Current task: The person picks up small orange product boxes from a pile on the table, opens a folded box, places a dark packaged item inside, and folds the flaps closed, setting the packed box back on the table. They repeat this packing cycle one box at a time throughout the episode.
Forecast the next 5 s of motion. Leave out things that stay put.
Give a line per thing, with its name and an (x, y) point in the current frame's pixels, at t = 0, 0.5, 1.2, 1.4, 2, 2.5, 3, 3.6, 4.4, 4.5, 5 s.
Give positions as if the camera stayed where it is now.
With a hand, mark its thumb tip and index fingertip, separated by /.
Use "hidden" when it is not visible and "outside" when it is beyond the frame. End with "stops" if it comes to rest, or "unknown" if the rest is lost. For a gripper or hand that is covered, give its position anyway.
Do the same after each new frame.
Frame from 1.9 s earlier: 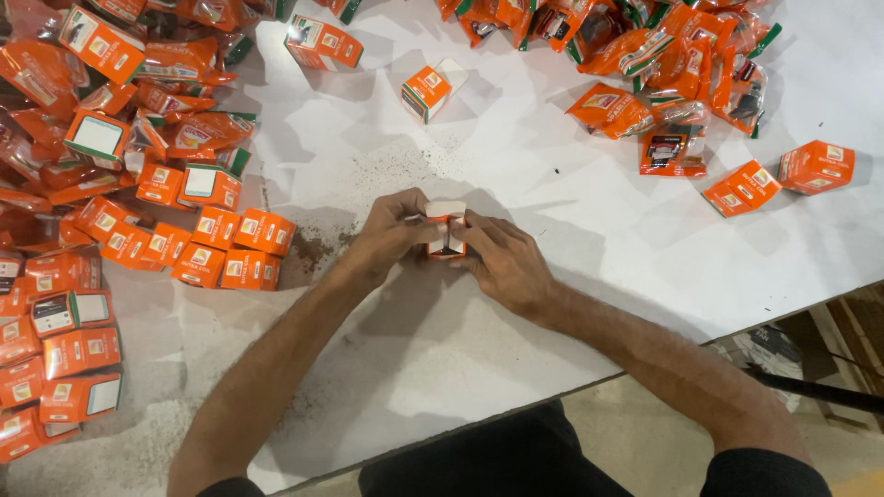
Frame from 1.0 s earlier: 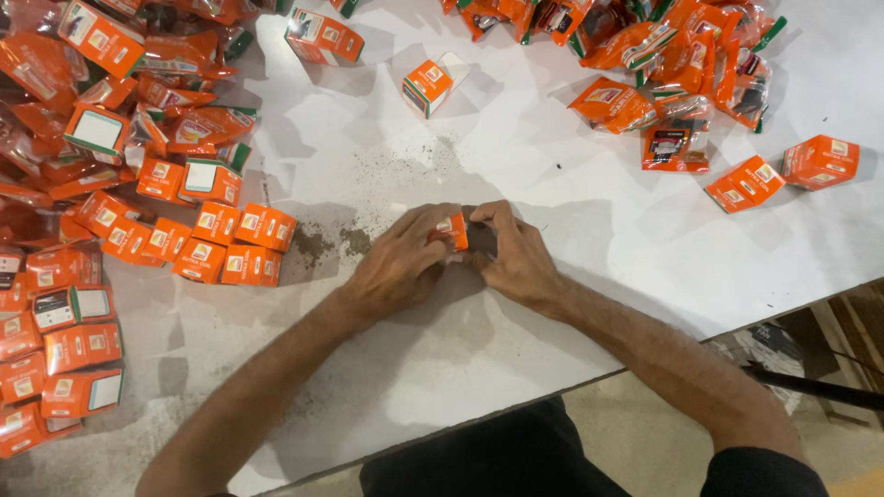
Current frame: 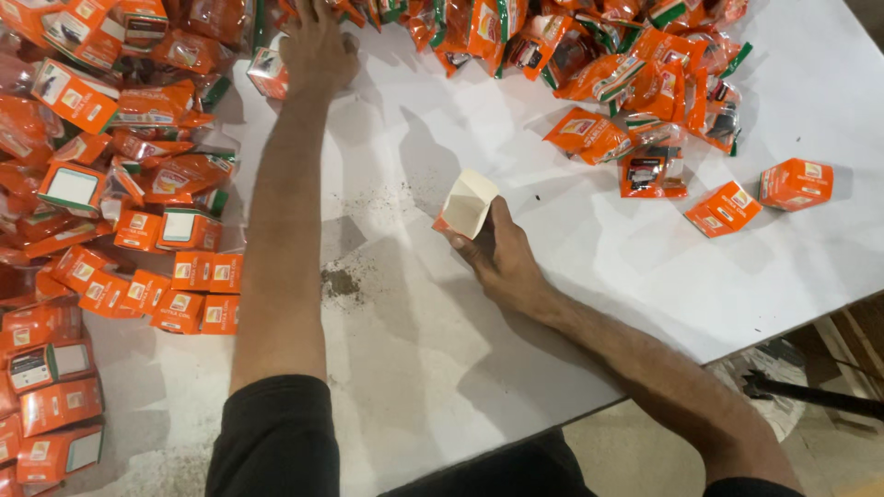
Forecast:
small orange product box: (464, 210) (440, 235) (434, 257) (429, 253) (431, 257) (433, 262) (431, 257) (206, 308) stops
small orange product box: hidden hidden hidden hidden hidden hidden hidden hidden (449, 236) (445, 234) (433, 251)
orange plastic packet with dark item: hidden (405, 186) (432, 253) (428, 247) hidden hidden hidden hidden hidden hidden hidden
orange plastic packet with dark item: hidden hidden hidden hidden hidden hidden hidden hidden (279, 18) (298, 39) (387, 136)
left hand: (352, 32)/outside (396, 194)/(401, 158) (437, 259)/(429, 256) (431, 252)/(409, 223) (418, 241)/(421, 240) (435, 280)/(436, 250) (420, 268)/(421, 244) (120, 199)/(76, 171) (377, 59)/(373, 55) (334, 24)/outside (385, 144)/(377, 107)
right hand: (453, 236)/(473, 215) (442, 262)/(455, 214) (439, 282)/(445, 234) (437, 280)/(448, 225) (442, 281)/(432, 240) (447, 278)/(467, 244) (450, 272)/(470, 221) (444, 272)/(454, 215) (447, 259)/(458, 213) (445, 260)/(455, 213) (433, 283)/(440, 235)

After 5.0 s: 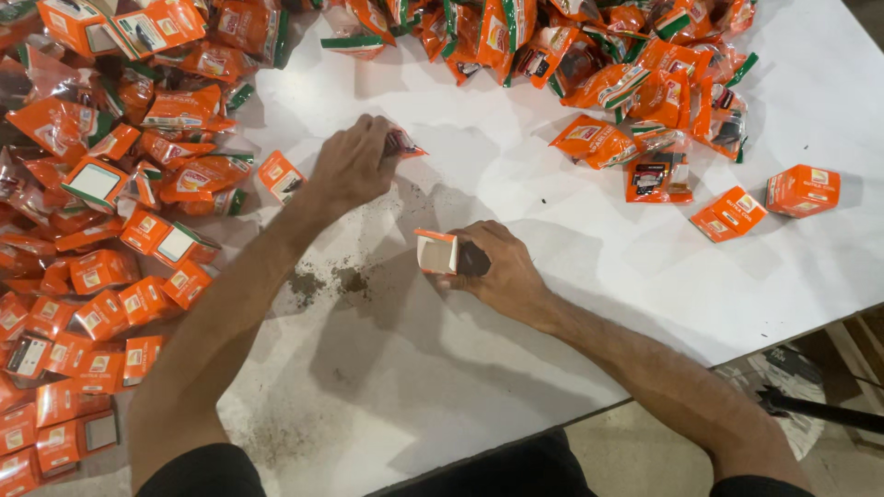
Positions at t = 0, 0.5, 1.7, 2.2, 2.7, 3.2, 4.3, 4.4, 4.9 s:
small orange product box: (441, 254) (463, 267) (437, 252) (444, 255) (449, 255) hidden (266, 304) stops
small orange product box: (282, 177) (282, 177) (282, 177) (282, 177) (282, 177) (282, 177) (460, 244) (471, 254) (457, 263)
orange plastic packet with dark item: (398, 142) (442, 269) (430, 247) hidden hidden hidden hidden hidden hidden
orange plastic packet with dark item: (594, 141) (594, 141) (594, 141) (594, 141) (594, 141) (594, 141) (516, 143) (446, 218) (447, 264)
left hand: (396, 150)/(388, 115) (438, 276)/(442, 270) (427, 253)/(434, 237) (440, 262)/(445, 237) (442, 274)/(436, 264) (318, 213)/(275, 182) (515, 169)/(504, 152) (460, 234)/(416, 241) (455, 280)/(445, 255)
right hand: (440, 286)/(448, 239) (459, 280)/(452, 241) (448, 276)/(445, 234) (447, 273)/(468, 243) (452, 277)/(475, 238) (440, 279)/(462, 206) (451, 269)/(463, 220) (452, 278)/(458, 231) (463, 280)/(453, 241)

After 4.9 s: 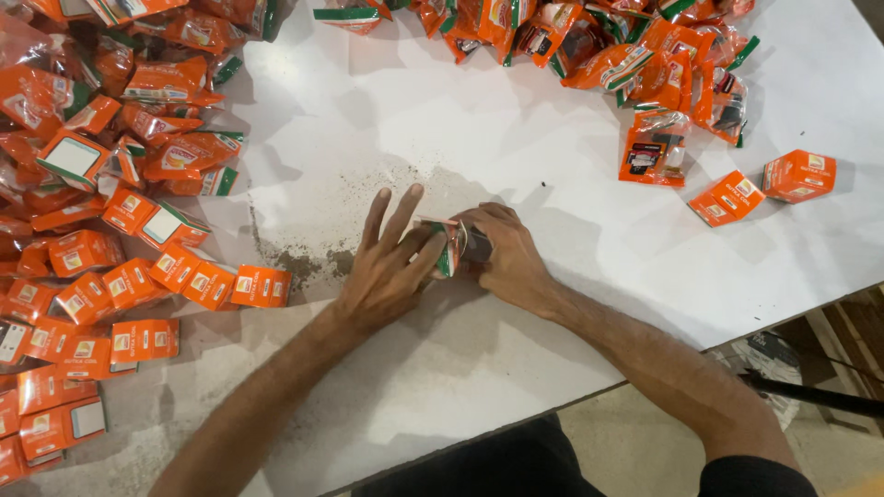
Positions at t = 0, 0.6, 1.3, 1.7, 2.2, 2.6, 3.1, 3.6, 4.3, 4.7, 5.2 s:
small orange product box: (456, 246) (441, 235) (448, 240) (460, 232) (327, 238) (209, 242) stops
orange plastic packet with dark item: (445, 247) (431, 233) hidden hidden hidden hidden hidden hidden hidden hidden hidden
small orange product box: hidden hidden hidden hidden hidden hidden hidden (325, 64) (325, 64) (422, 198) (423, 222)
small orange product box: outside outside outside outside outside outside outside (351, 70) stops
small orange product box: hidden hidden hidden hidden hidden outside (115, 31) (212, 84) stops
left hand: (451, 264)/(441, 238) (440, 233)/(439, 223) (441, 257)/(451, 231) (444, 254)/(441, 252) (240, 245)/(229, 208) unknown
right hand: (459, 264)/(449, 225) (452, 264)/(451, 220) (452, 258)/(472, 231) (460, 254)/(487, 220) (459, 263)/(477, 206) (474, 278)/(488, 221) (475, 291)/(476, 227) (467, 307)/(460, 239) (454, 273)/(455, 215) (438, 226)/(423, 175) (443, 270)/(446, 227)

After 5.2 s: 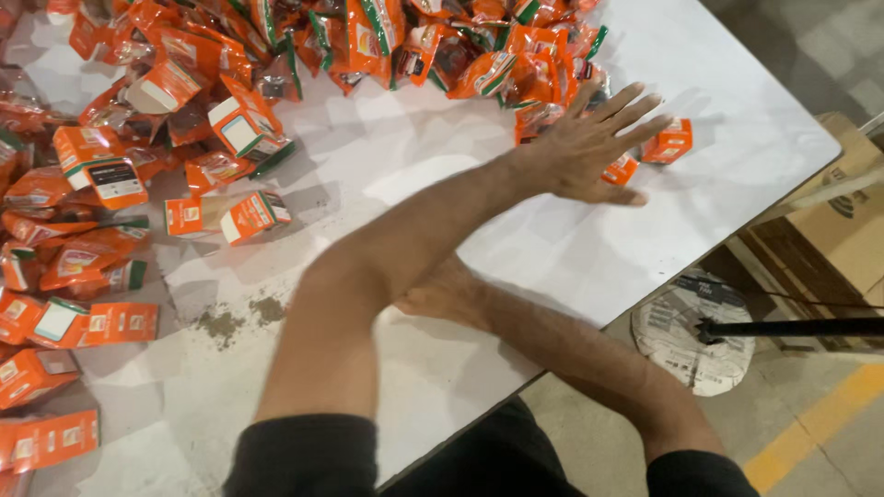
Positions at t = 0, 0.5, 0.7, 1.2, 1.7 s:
orange plastic packet with dark item: (536, 124) (396, 159) (322, 205) (312, 185) (329, 302)
small orange product box: (358, 251) (364, 274) (362, 274) (380, 278) (395, 288)
small orange product box: (620, 170) (592, 150) stops
left hand: (630, 187)/(652, 107) (464, 155)/(471, 126) (387, 161)/(399, 129) (332, 200)/(325, 173) (340, 314)/(316, 303)
right hand: (384, 293)/(377, 251) (382, 301)/(363, 238) (381, 300)/(361, 238) (388, 311)/(382, 257) (397, 319)/(382, 274)

